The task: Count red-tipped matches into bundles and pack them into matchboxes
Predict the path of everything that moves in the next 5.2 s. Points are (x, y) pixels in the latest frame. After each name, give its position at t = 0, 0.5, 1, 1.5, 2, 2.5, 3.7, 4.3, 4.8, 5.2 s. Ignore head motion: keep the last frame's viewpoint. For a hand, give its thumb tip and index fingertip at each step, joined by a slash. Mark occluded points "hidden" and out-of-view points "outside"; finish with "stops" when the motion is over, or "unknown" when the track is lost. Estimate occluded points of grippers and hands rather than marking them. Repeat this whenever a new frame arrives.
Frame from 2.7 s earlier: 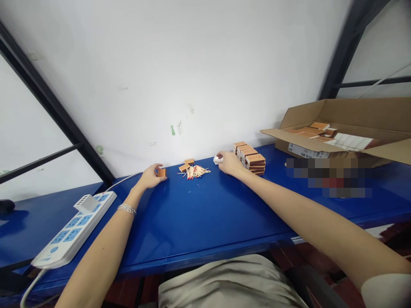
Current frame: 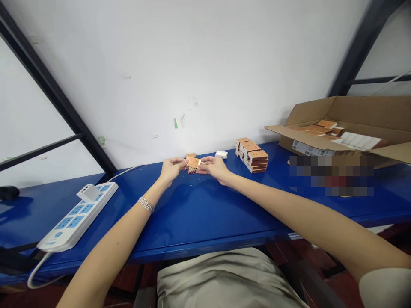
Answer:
orange matchbox sleeve: (192, 162) (186, 161) (184, 163) (177, 162) (176, 166) (175, 169) (175, 168) (170, 165) stops
white matchbox tray: (199, 162) (198, 162) (197, 164) (202, 161) (203, 159) (203, 151) (211, 151) (218, 150) stops
left hand: (192, 161)/(188, 162) (185, 161)/(180, 161) (188, 171)/(181, 160) (181, 168)/(174, 159) (179, 172)/(174, 163) (178, 175)/(175, 166) (179, 177)/(176, 165) (177, 167)/(170, 165) (179, 170)/(176, 168) (195, 175)/(193, 176)
right hand: (196, 168)/(200, 162) (201, 168)/(203, 162) (199, 172)/(196, 158) (204, 166)/(203, 155) (207, 159)/(199, 156) (210, 157)/(201, 156) (214, 155)/(212, 147) (220, 154)/(221, 148) (224, 156)/(225, 152) (218, 156)/(217, 151)

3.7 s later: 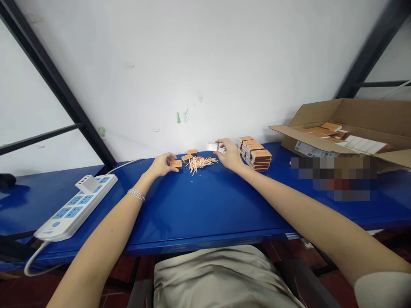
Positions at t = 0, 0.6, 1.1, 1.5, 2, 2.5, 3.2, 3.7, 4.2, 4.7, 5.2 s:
white matchbox tray: (213, 147) (220, 147) (222, 148) stops
left hand: (179, 172)/(176, 160) (178, 162)/(171, 160) (180, 165)/(177, 163) (196, 172)/(193, 172) stops
right hand: (216, 152)/(214, 144) (222, 151)/(223, 145) (225, 154)/(227, 149) (220, 153)/(220, 148) (221, 162)/(217, 161) (225, 163)/(217, 158) (239, 161)/(253, 140) (251, 166)/(253, 146) unknown

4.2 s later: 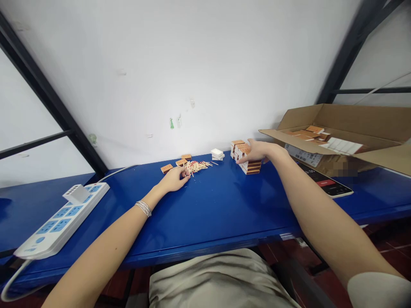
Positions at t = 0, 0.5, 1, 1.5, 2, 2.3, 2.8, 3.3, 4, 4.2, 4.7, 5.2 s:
left hand: (189, 178)/(188, 178) (189, 177)/(188, 178) (190, 177)/(188, 177) (190, 177)/(188, 178) (190, 177)/(189, 178) (190, 177)/(187, 176) (191, 175)/(187, 173) (193, 176)/(191, 172) (197, 178)/(199, 174) (195, 177)/(196, 175) (197, 181)/(192, 181) (193, 174)/(189, 174)

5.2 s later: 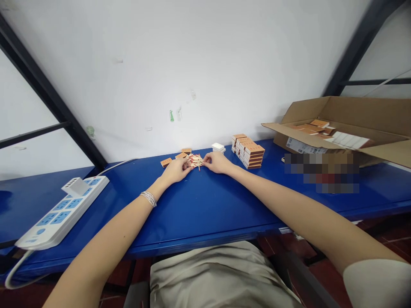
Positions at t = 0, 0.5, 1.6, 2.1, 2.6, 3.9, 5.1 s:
small bundle of red-tipped matches: hidden (200, 168) (206, 186) (206, 186) (206, 186) (206, 186) (197, 183)
left hand: (192, 168)/(189, 168) (194, 172)/(195, 170) (193, 172)/(194, 171) (193, 172)/(194, 171) (180, 168)/(179, 169) (183, 173)/(184, 175) (184, 169)/(184, 168)
right hand: (204, 163)/(204, 165) (204, 168)/(205, 168) (206, 168)/(201, 171) (206, 168)/(203, 167) (206, 165)/(204, 168) (209, 189)/(205, 185) (201, 177)/(200, 179)

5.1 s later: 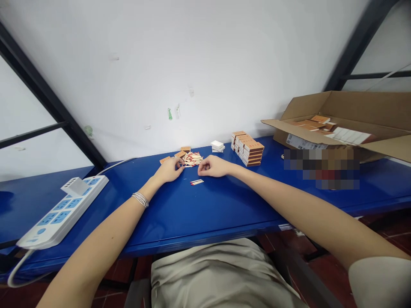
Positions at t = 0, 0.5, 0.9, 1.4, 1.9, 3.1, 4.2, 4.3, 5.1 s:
left hand: (184, 167)/(184, 166) (185, 169)/(185, 170) (185, 169)/(186, 171) (187, 169)/(185, 171) (192, 168)/(191, 171) (193, 165)/(191, 165) (186, 166)/(187, 166) (183, 166)/(181, 166) (176, 165)/(176, 167)
right hand: (201, 176)/(200, 177) (203, 164)/(202, 164) (205, 163)/(203, 164) (200, 177)/(198, 179) (197, 170)/(196, 170) (196, 164)/(194, 165) (196, 164)/(195, 166) (195, 170)/(193, 171) (194, 174)/(194, 176)

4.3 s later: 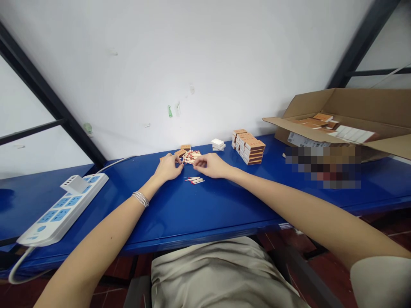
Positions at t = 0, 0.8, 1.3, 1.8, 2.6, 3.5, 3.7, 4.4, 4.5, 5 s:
left hand: (182, 165)/(181, 165) (175, 164)/(176, 165) (179, 159)/(179, 161) (182, 162)/(183, 161) (187, 164)/(188, 165) (193, 162)/(194, 159) (196, 160)/(195, 155) (182, 167)/(185, 163) (184, 167)/(187, 164) (189, 170)/(190, 170)
right hand: (195, 168)/(193, 169) (194, 172)/(193, 174) (196, 164)/(194, 162) (194, 171)/(193, 172) (197, 169)/(196, 171) (189, 169)/(192, 169) (189, 166)/(193, 166) (203, 164)/(200, 163) stops

